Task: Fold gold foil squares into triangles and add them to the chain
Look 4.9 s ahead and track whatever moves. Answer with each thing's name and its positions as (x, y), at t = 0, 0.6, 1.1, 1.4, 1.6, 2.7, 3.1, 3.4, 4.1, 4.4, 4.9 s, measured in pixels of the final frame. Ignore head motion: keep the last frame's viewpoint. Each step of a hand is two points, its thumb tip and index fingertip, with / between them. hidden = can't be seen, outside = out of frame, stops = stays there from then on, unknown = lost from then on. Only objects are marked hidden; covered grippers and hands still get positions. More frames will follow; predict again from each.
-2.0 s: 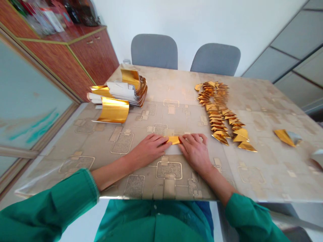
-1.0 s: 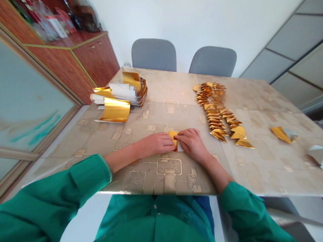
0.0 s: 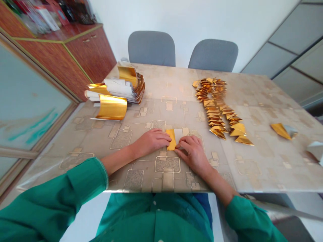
left hand: (168, 145)/(171, 147) (172, 143)/(171, 145) (172, 139)/(168, 141) (172, 141)/(168, 140) (172, 140)/(167, 139) (171, 138)/(167, 137) (167, 145)/(171, 143) (170, 148)/(174, 146) (167, 147)/(168, 147) (167, 153)/(171, 151) (166, 155)/(171, 150)
right hand: (175, 149)/(177, 149) (175, 150)/(177, 148) (177, 144)/(179, 148) (177, 144)/(180, 146) (176, 145)/(177, 143) (179, 155)/(176, 150) (180, 156)/(176, 150) (180, 153)/(176, 149) (180, 148)/(178, 146) (177, 149)/(176, 150) (176, 146)/(177, 148)

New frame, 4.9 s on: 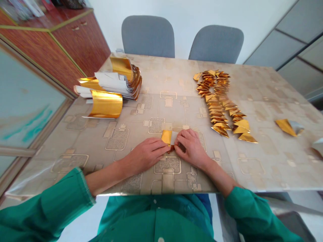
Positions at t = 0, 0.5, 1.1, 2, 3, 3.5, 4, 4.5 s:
left hand: (166, 155)/(171, 150) (167, 165)/(172, 152) (167, 165)/(172, 151) (163, 155)/(167, 153) (157, 158)/(166, 154) (154, 160)/(165, 154) (155, 161)/(166, 153) (157, 164)/(167, 154)
right hand: (176, 145)/(177, 147) (175, 146)/(176, 146) (177, 143)/(179, 142) (177, 146)/(172, 144) (171, 153)/(172, 153) (170, 156)/(170, 155) (169, 149)/(173, 151) (169, 147)/(173, 150)

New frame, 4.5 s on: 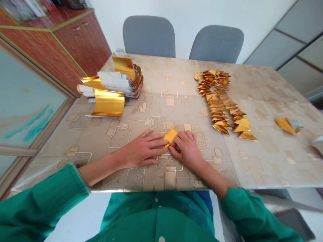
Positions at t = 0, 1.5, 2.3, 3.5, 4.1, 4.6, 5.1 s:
left hand: (159, 162)/(169, 152) (159, 163)/(169, 150) (157, 163)/(168, 150) (166, 143)/(164, 144) (163, 138)/(160, 138) (169, 150)/(171, 143) (170, 145)/(172, 142)
right hand: (170, 146)/(175, 148) (175, 150)/(170, 148) (178, 149)/(170, 146) (169, 154)/(165, 150) (170, 156)/(165, 149) (181, 148)/(172, 142) (177, 144)/(175, 143)

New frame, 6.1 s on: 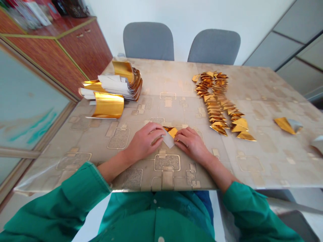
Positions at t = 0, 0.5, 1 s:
left hand: (164, 139)/(167, 137) (174, 141)/(171, 142) (171, 143)/(167, 145)

